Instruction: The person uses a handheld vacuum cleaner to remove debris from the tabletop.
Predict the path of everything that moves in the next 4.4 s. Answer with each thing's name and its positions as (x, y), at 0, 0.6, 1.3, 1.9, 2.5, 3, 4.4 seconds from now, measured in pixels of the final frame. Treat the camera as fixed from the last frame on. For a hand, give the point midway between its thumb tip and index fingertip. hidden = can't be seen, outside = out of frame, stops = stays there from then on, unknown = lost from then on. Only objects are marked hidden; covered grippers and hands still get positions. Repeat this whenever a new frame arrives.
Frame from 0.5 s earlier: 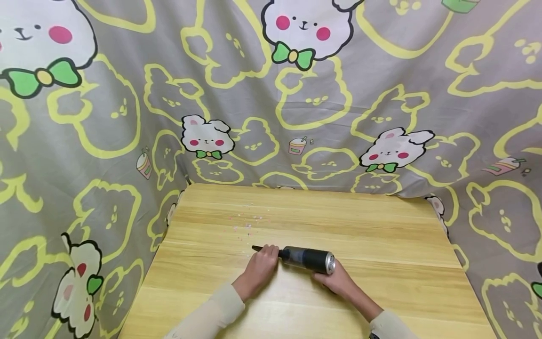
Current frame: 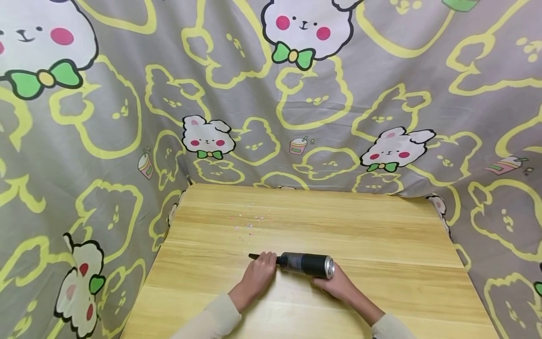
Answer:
black handheld vacuum cleaner: (303, 264) (293, 267) (277, 268) (284, 270) (281, 268) (279, 264) (270, 263)
left hand: (271, 259) (261, 261) (248, 262) (256, 262) (254, 260) (253, 255) (244, 255)
right hand: (313, 277) (303, 280) (287, 283) (296, 284) (294, 282) (294, 278) (284, 275)

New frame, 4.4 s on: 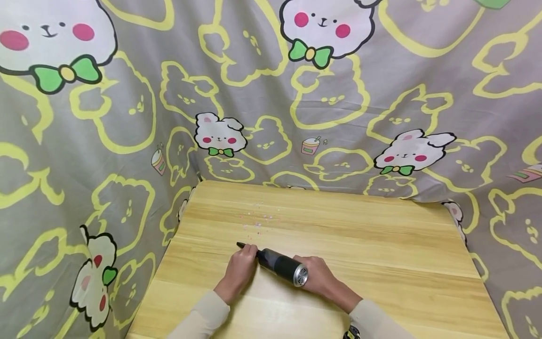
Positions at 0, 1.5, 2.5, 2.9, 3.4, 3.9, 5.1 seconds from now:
black handheld vacuum cleaner: (279, 264) (280, 252) (274, 253) (269, 258) (265, 253) (266, 247) (277, 246)
left hand: (253, 254) (257, 240) (252, 241) (245, 247) (243, 242) (248, 231) (264, 229)
right hand: (293, 276) (294, 263) (289, 263) (283, 267) (279, 261) (280, 256) (294, 259)

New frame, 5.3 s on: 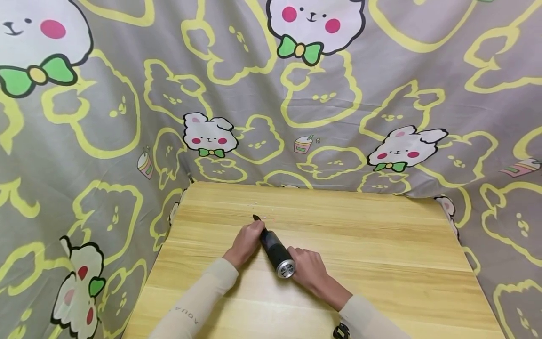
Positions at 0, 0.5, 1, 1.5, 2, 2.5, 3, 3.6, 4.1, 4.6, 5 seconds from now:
black handheld vacuum cleaner: (274, 250) (281, 253) (287, 252) (294, 255) (296, 251) (295, 244) (289, 238) (279, 236) (274, 233) (276, 231) (276, 229)
left hand: (260, 232) (268, 234) (274, 232) (279, 234) (280, 230) (279, 225) (271, 220) (260, 221) (255, 218) (257, 215) (258, 212)
right hand: (291, 262) (299, 267) (304, 267) (310, 269) (312, 263) (311, 256) (303, 250) (293, 248) (288, 243) (290, 241) (290, 238)

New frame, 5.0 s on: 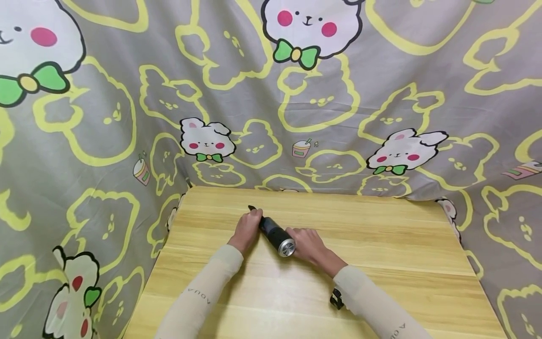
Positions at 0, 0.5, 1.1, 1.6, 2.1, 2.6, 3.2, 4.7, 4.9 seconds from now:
black handheld vacuum cleaner: (275, 234) (281, 227) (305, 227) (319, 237) (323, 244) (317, 248) (308, 250) (299, 247) (300, 246)
left hand: (256, 216) (262, 216) (279, 222) (289, 230) (291, 238) (286, 240) (278, 239) (271, 237) (272, 236)
right hand: (289, 243) (294, 240) (313, 245) (326, 258) (328, 264) (320, 268) (312, 270) (303, 269) (303, 268)

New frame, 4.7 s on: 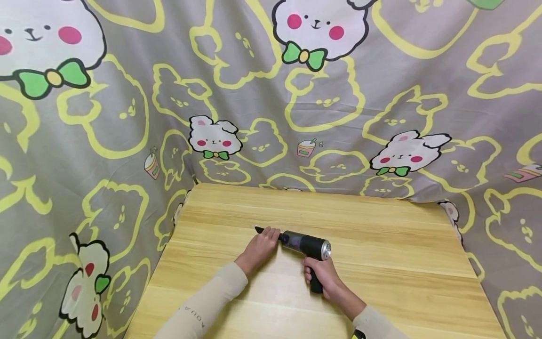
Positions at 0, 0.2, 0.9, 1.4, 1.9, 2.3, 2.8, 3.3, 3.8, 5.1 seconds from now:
black handheld vacuum cleaner: (302, 244) (303, 243) (299, 238) (294, 235) (292, 233) (299, 236) (309, 235) (319, 234) (325, 232) (334, 229)
left hand: (275, 234) (276, 233) (272, 229) (267, 227) (265, 227) (272, 231) (277, 231) (279, 232) (280, 234) (284, 230)
right hand: (305, 265) (306, 264) (302, 258) (297, 255) (297, 253) (305, 256) (313, 253) (327, 253) (337, 252) (350, 248)

